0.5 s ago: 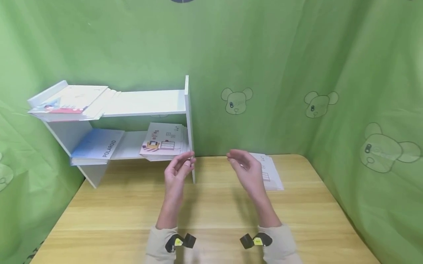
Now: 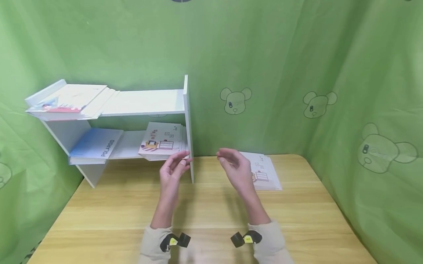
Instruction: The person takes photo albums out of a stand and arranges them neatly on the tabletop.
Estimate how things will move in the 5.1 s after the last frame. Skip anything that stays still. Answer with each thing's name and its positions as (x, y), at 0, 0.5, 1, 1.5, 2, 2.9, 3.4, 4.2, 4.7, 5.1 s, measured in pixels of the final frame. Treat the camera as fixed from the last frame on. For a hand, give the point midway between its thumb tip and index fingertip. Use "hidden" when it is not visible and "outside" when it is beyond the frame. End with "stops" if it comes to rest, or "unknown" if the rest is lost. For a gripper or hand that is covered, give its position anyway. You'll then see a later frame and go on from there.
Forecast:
left hand: (196, 156) (186, 156) (178, 156) (167, 156) (158, 155) (147, 155) (135, 154) (123, 153) (109, 151) (100, 148)
right hand: (230, 154) (221, 154) (213, 153) (205, 155) (196, 155) (182, 154) (175, 156) (165, 155) (155, 151) (150, 150)

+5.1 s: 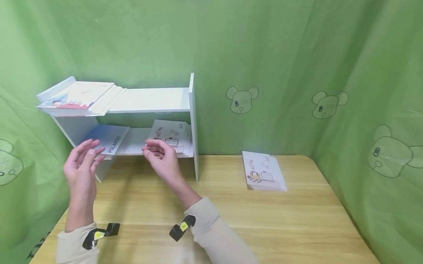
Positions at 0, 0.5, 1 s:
left hand: (106, 145) (93, 139) (83, 132)
right hand: (155, 147) (146, 142) (140, 138)

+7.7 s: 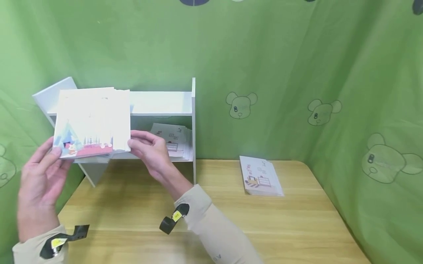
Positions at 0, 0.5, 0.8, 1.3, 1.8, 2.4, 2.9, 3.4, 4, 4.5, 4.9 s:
stack of photo albums with blue tent cover: (93, 123) (98, 131) (101, 135) (108, 141) (116, 144) (126, 149) (133, 153) (143, 156) (152, 157) (159, 157) (166, 158)
left hand: (70, 144) (77, 151) (80, 154) (88, 159) (96, 163) (106, 168) (115, 171) (124, 173) (133, 173) (141, 173) (149, 174)
right hand: (140, 138) (145, 145) (149, 150) (155, 156) (163, 160) (172, 167) (178, 171) (186, 174) (194, 174) (200, 173) (206, 173)

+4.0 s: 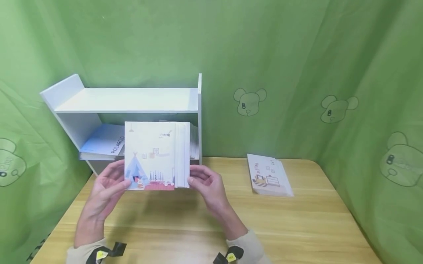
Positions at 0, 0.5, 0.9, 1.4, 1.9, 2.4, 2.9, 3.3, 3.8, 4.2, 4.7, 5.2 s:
stack of photo albums with blue tent cover: (157, 155) (164, 156) (171, 157) (177, 156) (186, 158) (192, 160) (200, 160) (206, 160) (218, 158) (224, 157) (232, 155) (232, 154)
left hand: (139, 171) (147, 172) (154, 172) (161, 172) (169, 173) (176, 175) (184, 175) (190, 175) (200, 173) (207, 171) (215, 168) (216, 165)
right hand: (200, 174) (206, 172) (212, 172) (218, 172) (225, 174) (231, 175) (239, 175) (245, 175) (256, 175) (262, 174) (269, 172) (268, 170)

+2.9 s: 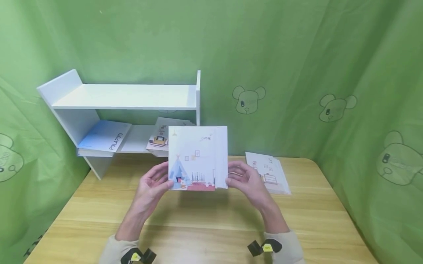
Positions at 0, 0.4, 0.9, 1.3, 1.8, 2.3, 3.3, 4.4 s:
stack of photo albums with blue tent cover: (198, 158) (205, 157) (216, 156) (222, 155) (230, 153) (230, 152) (228, 153) (226, 156)
left hand: (182, 173) (188, 172) (198, 170) (205, 169) (213, 165) (215, 163) (215, 166) (214, 168)
right hand: (237, 173) (243, 173) (254, 173) (260, 172) (267, 170) (266, 168) (263, 167) (260, 169)

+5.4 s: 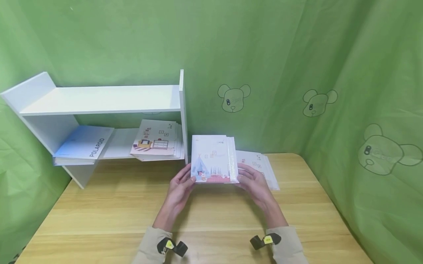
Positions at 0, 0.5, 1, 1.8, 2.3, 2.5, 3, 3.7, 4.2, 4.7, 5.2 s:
stack of photo albums with blue tent cover: (214, 159) (214, 160) (214, 163) (213, 166) (214, 168) (214, 168) (213, 170) (213, 171) stops
left hand: (203, 170) (204, 172) (204, 174) (204, 175) (205, 176) (205, 177) (205, 178) (205, 180) stops
right hand: (248, 171) (248, 171) (247, 173) (247, 176) (247, 177) (247, 177) (246, 178) (245, 180) (244, 181) stops

